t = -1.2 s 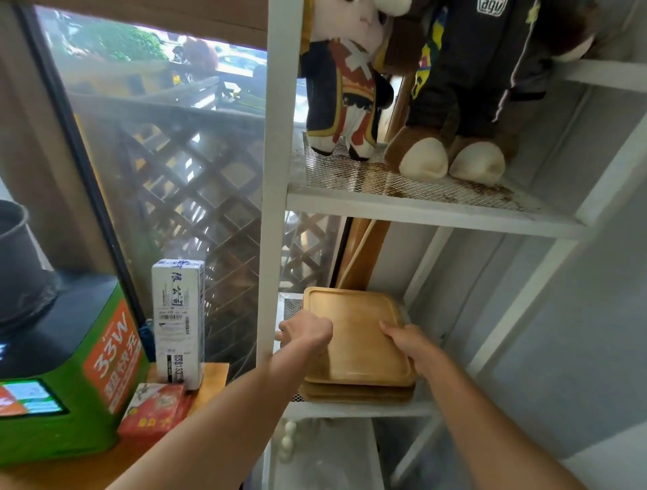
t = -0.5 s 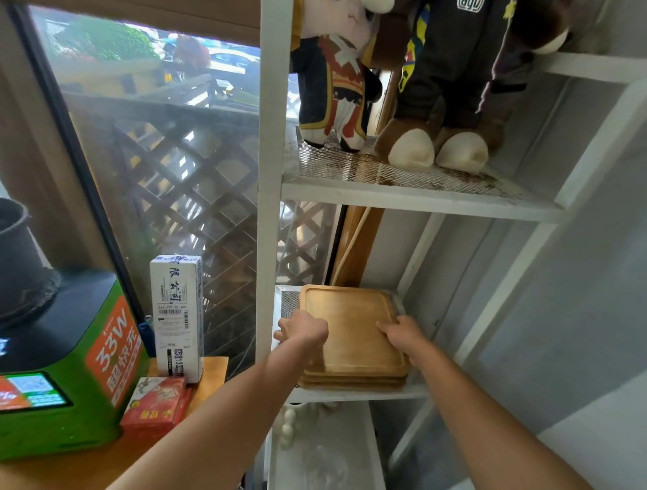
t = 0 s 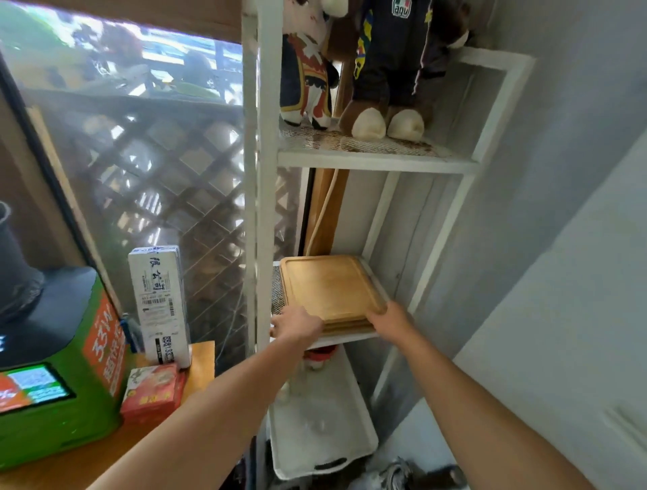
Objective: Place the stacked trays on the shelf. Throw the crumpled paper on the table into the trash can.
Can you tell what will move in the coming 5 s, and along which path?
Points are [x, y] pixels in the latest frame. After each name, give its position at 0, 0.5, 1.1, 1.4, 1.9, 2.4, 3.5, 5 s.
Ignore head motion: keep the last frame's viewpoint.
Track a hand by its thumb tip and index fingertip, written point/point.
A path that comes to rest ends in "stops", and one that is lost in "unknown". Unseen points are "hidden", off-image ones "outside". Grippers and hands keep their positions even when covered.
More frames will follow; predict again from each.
stack of wooden trays: [330, 291] [302, 302] [302, 302] [302, 302] hidden hidden hidden hidden
left hand: [305, 322]/[291, 318] outside outside outside outside outside outside outside
right hand: [365, 313]/[373, 312] outside outside outside outside outside outside outside

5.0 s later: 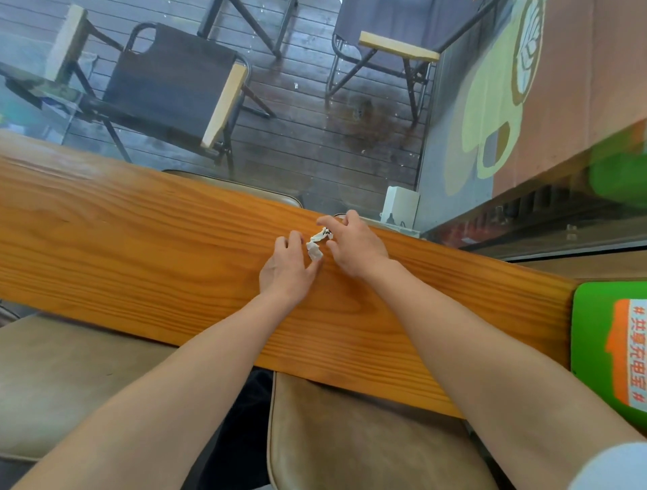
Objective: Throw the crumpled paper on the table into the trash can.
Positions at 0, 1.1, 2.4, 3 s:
crumpled white paper: [317, 242] hidden outside hidden
left hand: [318, 252]/[302, 239] [347, 329]/[349, 326] outside [458, 416]/[468, 405]
right hand: [327, 238]/[319, 219] [410, 354]/[409, 362] outside [466, 426]/[479, 418]

